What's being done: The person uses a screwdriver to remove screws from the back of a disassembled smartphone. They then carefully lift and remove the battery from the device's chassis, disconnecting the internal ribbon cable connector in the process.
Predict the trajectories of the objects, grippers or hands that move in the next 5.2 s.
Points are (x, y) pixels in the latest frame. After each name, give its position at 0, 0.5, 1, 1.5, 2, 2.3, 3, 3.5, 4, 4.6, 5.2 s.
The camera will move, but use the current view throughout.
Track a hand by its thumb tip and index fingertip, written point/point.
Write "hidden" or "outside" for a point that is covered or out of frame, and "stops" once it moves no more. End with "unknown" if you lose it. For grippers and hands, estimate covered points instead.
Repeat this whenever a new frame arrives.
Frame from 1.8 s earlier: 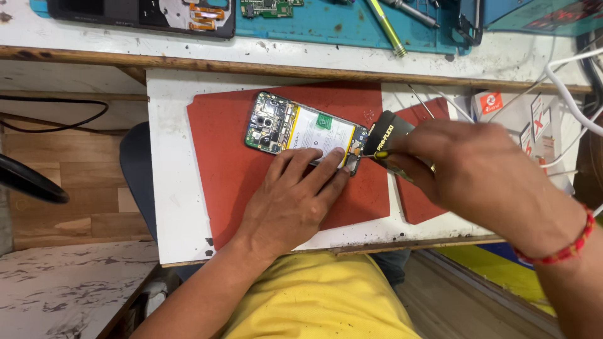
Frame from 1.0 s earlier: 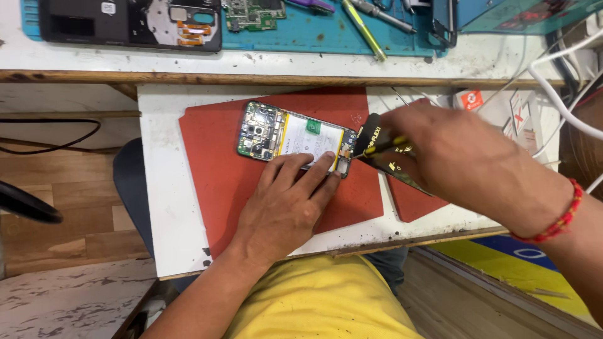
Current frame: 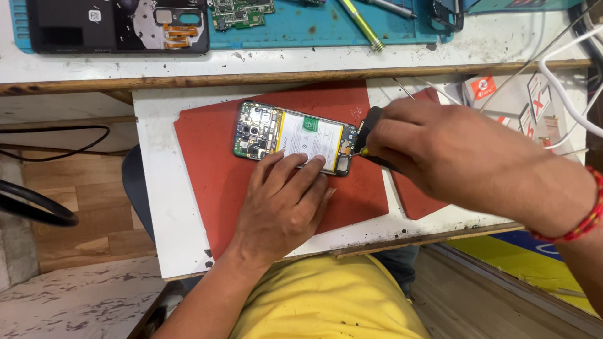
black and yellow screwdriver: (386, 149) (388, 144) (394, 139) (398, 139) (419, 151) (421, 160) (422, 170) (418, 169) (416, 170) (411, 164) (419, 165)
left hand: (329, 188)/(322, 174) (330, 187)/(323, 173) (331, 186)/(323, 173) (330, 187)/(322, 172) (330, 172)/(331, 165) (338, 153)/(338, 151) (343, 153)/(338, 142) (339, 147)/(335, 140) (340, 147)/(334, 141) (346, 152)/(336, 143) (341, 152)/(340, 143)
right hand: (376, 158)/(382, 136) (379, 155)/(387, 138) (391, 151)/(391, 130) (401, 152)/(399, 132) (424, 160)/(438, 142) (426, 169)/(445, 157) (427, 178)/(443, 168) (424, 179)/(441, 169) (423, 180)/(439, 172) (417, 175)/(429, 166) (431, 169)/(442, 166)

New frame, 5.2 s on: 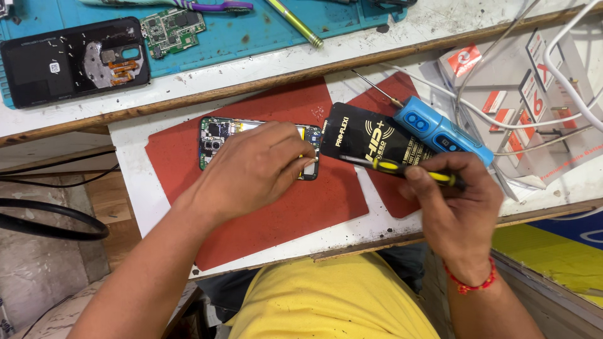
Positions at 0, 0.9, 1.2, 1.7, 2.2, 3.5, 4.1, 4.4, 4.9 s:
black and yellow screwdriver: (400, 169) (347, 170) hidden hidden hidden hidden hidden hidden hidden
left hand: (305, 166)/(303, 158) (305, 178)/(307, 164) (305, 178)/(307, 163) (306, 180)/(307, 163) (305, 182)/(306, 165) (306, 178)/(306, 166) (301, 178)/(302, 169) (299, 179)/(300, 172) (288, 182)/(279, 179)
right hand: (413, 173)/(426, 168) (365, 137)/(370, 131) (338, 164)/(338, 150) (327, 171)/(324, 161) (326, 165)/(335, 155) (340, 149)/(343, 144) (387, 41)/(385, 42) (385, 41)/(380, 39) (351, 149)/(352, 130)

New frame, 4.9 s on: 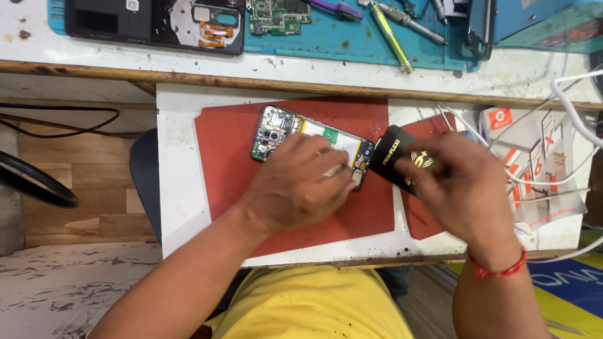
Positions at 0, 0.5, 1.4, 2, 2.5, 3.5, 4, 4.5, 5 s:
opened smartphone chassis: (312, 148) (302, 142) (323, 152) (313, 143) (326, 157) (293, 168) (294, 166) (294, 169) (296, 164)
white phone battery with yellow edges: (328, 148) (319, 148) (333, 170) hidden hidden (380, 179) (412, 135) (379, 151) (378, 144)
left hand: (348, 179)/(341, 175) (293, 184)/(270, 104) (245, 211)/(257, 152) (328, 158)/(341, 130) (359, 186)/(362, 144) (240, 135)/(322, 128) (229, 131)/(318, 124) (223, 132)/(319, 125) (223, 137)/(323, 128)
right hand: (409, 161)/(416, 144) (363, 170)/(379, 164) (313, 204)/(326, 143) (334, 170)/(343, 174) (343, 177)/(354, 184) (418, 172)/(412, 182) (415, 159)/(407, 138) (347, 228)/(374, 143) (338, 227)/(374, 133)

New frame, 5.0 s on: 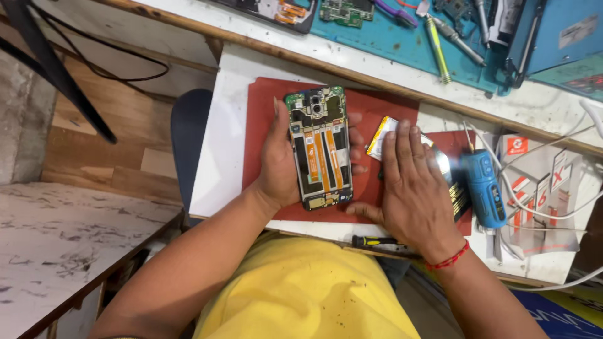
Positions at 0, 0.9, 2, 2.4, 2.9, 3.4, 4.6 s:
opened smartphone chassis: (319, 149) (331, 157) (336, 163) (335, 161) (331, 162) (328, 154) (360, 220)
left hand: (270, 104)/(355, 118) (298, 108)/(356, 120) (315, 122)/(365, 142) (313, 119)/(361, 127) (304, 116)/(361, 125) (292, 106)/(357, 120) (289, 179)/(363, 176)
right hand: (345, 213)/(394, 136) (341, 148)/(347, 141) (345, 149)/(351, 140) (343, 146)/(349, 141) (343, 169)/(358, 171) (369, 226)/(388, 234) (400, 170)/(391, 161)

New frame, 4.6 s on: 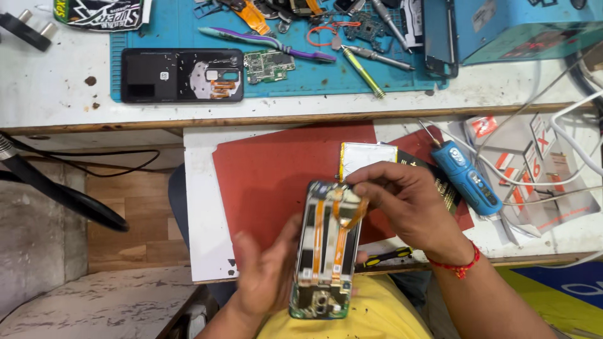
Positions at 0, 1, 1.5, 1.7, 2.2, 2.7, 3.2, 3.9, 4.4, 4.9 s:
opened smartphone chassis: (328, 250) (325, 261) (325, 263) (323, 249) (331, 253) (335, 259) (312, 239) (292, 227) (303, 243) (314, 256)
left hand: (239, 239)/(320, 207) (268, 213)/(322, 191) (283, 232)/(314, 188) (294, 218)/(314, 175) (281, 230)/(329, 163) (282, 241)/(333, 169) (254, 185)/(324, 175) (240, 176)/(312, 176) (257, 192)/(327, 194) (271, 219)/(321, 190)
right hand: (359, 188)/(350, 181) (350, 217)/(359, 199) (354, 217)/(350, 205) (341, 207)/(342, 199) (376, 216)/(373, 198) (376, 222)/(375, 203) (400, 218)/(400, 210) (470, 253)/(473, 241) (408, 228)/(402, 209) (339, 225)/(342, 172)

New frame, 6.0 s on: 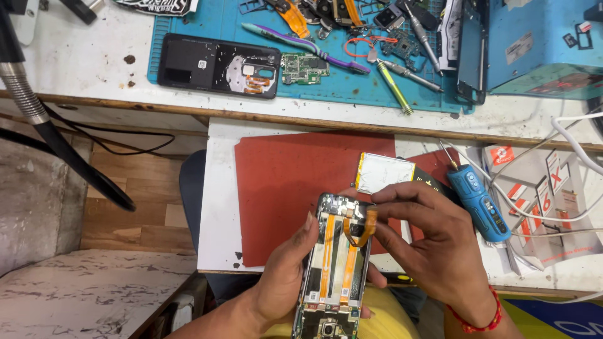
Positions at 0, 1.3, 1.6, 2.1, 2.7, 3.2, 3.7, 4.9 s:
opened smartphone chassis: (335, 273) (339, 268) (337, 266) (337, 269) (337, 261) stops
left hand: (307, 212)/(363, 205) (317, 223)/(369, 228) (318, 230)/(362, 213) (335, 252)/(368, 225) (330, 224)/(363, 210) (330, 221)/(364, 209) (330, 219)/(363, 208) (324, 215)/(358, 218)
right hand: (375, 228)/(374, 209) (366, 239)/(372, 217) (367, 242)/(373, 225) (373, 249)/(383, 228) (373, 224)/(370, 212) (372, 219)/(368, 208) (364, 224)/(362, 206) (362, 216)/(362, 210)

